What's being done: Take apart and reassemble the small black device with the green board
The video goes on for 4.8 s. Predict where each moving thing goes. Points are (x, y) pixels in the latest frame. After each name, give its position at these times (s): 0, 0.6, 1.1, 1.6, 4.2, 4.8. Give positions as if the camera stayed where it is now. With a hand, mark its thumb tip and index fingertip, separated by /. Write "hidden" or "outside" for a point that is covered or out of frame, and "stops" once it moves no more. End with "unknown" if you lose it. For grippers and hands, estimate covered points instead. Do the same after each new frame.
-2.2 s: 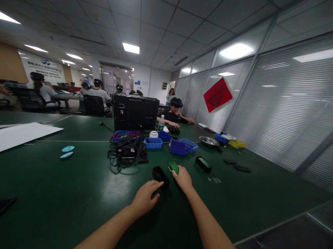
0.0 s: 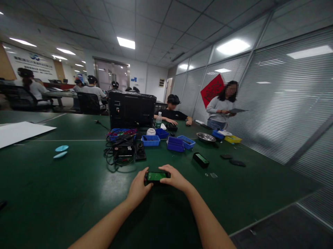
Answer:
black device casing: (157, 179) (170, 167) (171, 166) (171, 166) (166, 170) (160, 174)
green circuit board: (157, 176) (171, 165) (171, 164) (167, 167) hidden hidden
right hand: (161, 182)/(158, 169) (171, 171)/(175, 166) (171, 172)/(175, 164) (171, 173)/(176, 163) (165, 174)/(169, 172) (157, 180)/(165, 172)

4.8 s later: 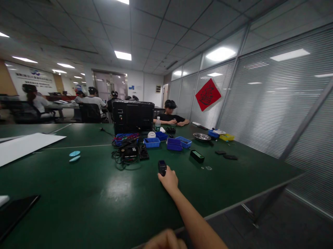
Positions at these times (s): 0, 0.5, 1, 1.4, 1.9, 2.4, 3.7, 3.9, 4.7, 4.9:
black device casing: (162, 168) (161, 170) (159, 167) (170, 154) (149, 169) (148, 170) (153, 171) (155, 173) (156, 174) (156, 175)
green circuit board: hidden hidden hidden (162, 168) (162, 168) (162, 166) (174, 162) (173, 163) (159, 166) (158, 169)
right hand: (160, 173)/(166, 167) (165, 166)/(162, 164) (158, 170)/(163, 164) (170, 155)/(171, 152) (154, 173)/(152, 172) (163, 169)/(163, 161) (174, 164)/(178, 161) (174, 165)/(176, 161) (162, 171)/(160, 162) (162, 174)/(159, 164)

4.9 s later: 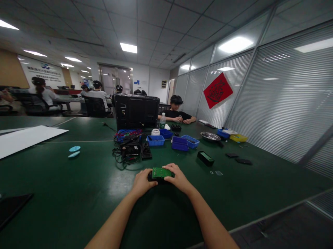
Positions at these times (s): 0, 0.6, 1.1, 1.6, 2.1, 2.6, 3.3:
black device casing: (159, 179) (158, 179) (161, 176) (157, 178) (147, 172) (145, 172) (139, 171)
left hand: (155, 184)/(153, 171) (156, 184)/(154, 171) (149, 174)/(147, 167) (159, 185)/(155, 168) (147, 173)/(144, 169) (144, 173)/(139, 164) (141, 174)/(135, 165)
right hand: (165, 178)/(163, 168) (164, 178)/(162, 169) (164, 176)/(162, 172) (165, 171)/(163, 175) (166, 173)/(164, 176) (167, 173)/(165, 175) (170, 170)/(168, 174)

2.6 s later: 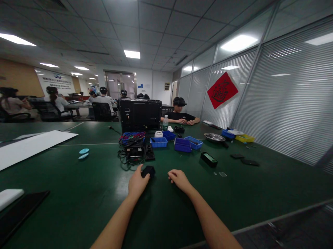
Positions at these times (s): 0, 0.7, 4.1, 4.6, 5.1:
black device casing: (148, 172) (142, 171) (43, 204) (81, 181) (131, 177)
left hand: (147, 174)/(142, 165) (144, 174)/(138, 165) (55, 242)/(71, 226) (84, 187)/(79, 182) (134, 183)/(126, 171)

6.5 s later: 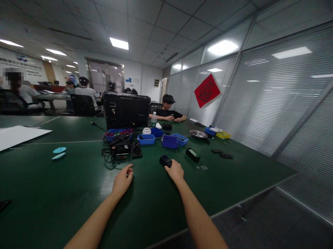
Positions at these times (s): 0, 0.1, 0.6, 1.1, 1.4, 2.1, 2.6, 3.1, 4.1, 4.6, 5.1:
black device casing: (166, 162) (168, 161) (169, 161) (181, 152) (178, 159) (173, 163) (173, 156) (150, 169) stops
green circuit board: hidden hidden hidden (168, 162) (168, 162) (168, 162) (168, 162) (164, 159) (170, 160) (169, 160) (159, 163)
left hand: (131, 173)/(132, 166) (132, 173)/(133, 166) (132, 174)/(134, 168) (133, 175)/(134, 168) (133, 175)/(135, 169) (133, 175)/(135, 170) (142, 173)/(143, 164) (152, 180)/(155, 173) (151, 180)/(149, 165) (150, 182)/(152, 172) (146, 175)/(143, 163)
right hand: (167, 166)/(170, 162) (168, 166)/(172, 163) (169, 165)/(174, 163) (180, 154)/(185, 152) (177, 159)/(182, 157) (176, 158)/(177, 161) (179, 155)/(175, 158) (163, 164)/(161, 166) (172, 164)/(173, 160) (171, 162)/(174, 160) (163, 168)/(163, 162)

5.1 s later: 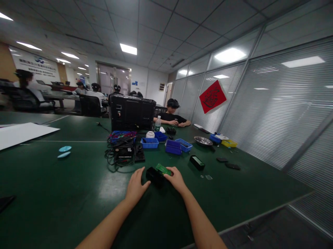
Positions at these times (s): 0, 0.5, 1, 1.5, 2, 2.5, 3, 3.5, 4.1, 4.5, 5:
black device casing: (155, 177) (156, 182) (155, 183) (156, 183) (156, 179) (165, 171) (159, 172) (157, 173) (151, 176) (146, 177) (131, 175)
green circuit board: (163, 170) (164, 166) (157, 175) (156, 178) (155, 177) (166, 169) (159, 172) hidden hidden hidden hidden
left hand: (148, 181)/(146, 168) (150, 188)/(149, 174) (151, 189)/(148, 180) (151, 189)/(148, 179) (145, 181)/(145, 175) (146, 181)/(146, 175) (146, 181)/(146, 175) (146, 181)/(147, 175) (141, 176)/(141, 171) (145, 175)/(142, 169) (133, 181)/(128, 168)
right hand: (166, 175)/(166, 169) (169, 169)/(167, 163) (163, 179)/(160, 171) (161, 182)/(158, 174) (159, 184)/(158, 174) (165, 173)/(170, 171) (160, 178)/(164, 169) (161, 180)/(161, 168) (148, 185)/(149, 175) (154, 177)/(152, 172) (153, 181)/(149, 174)

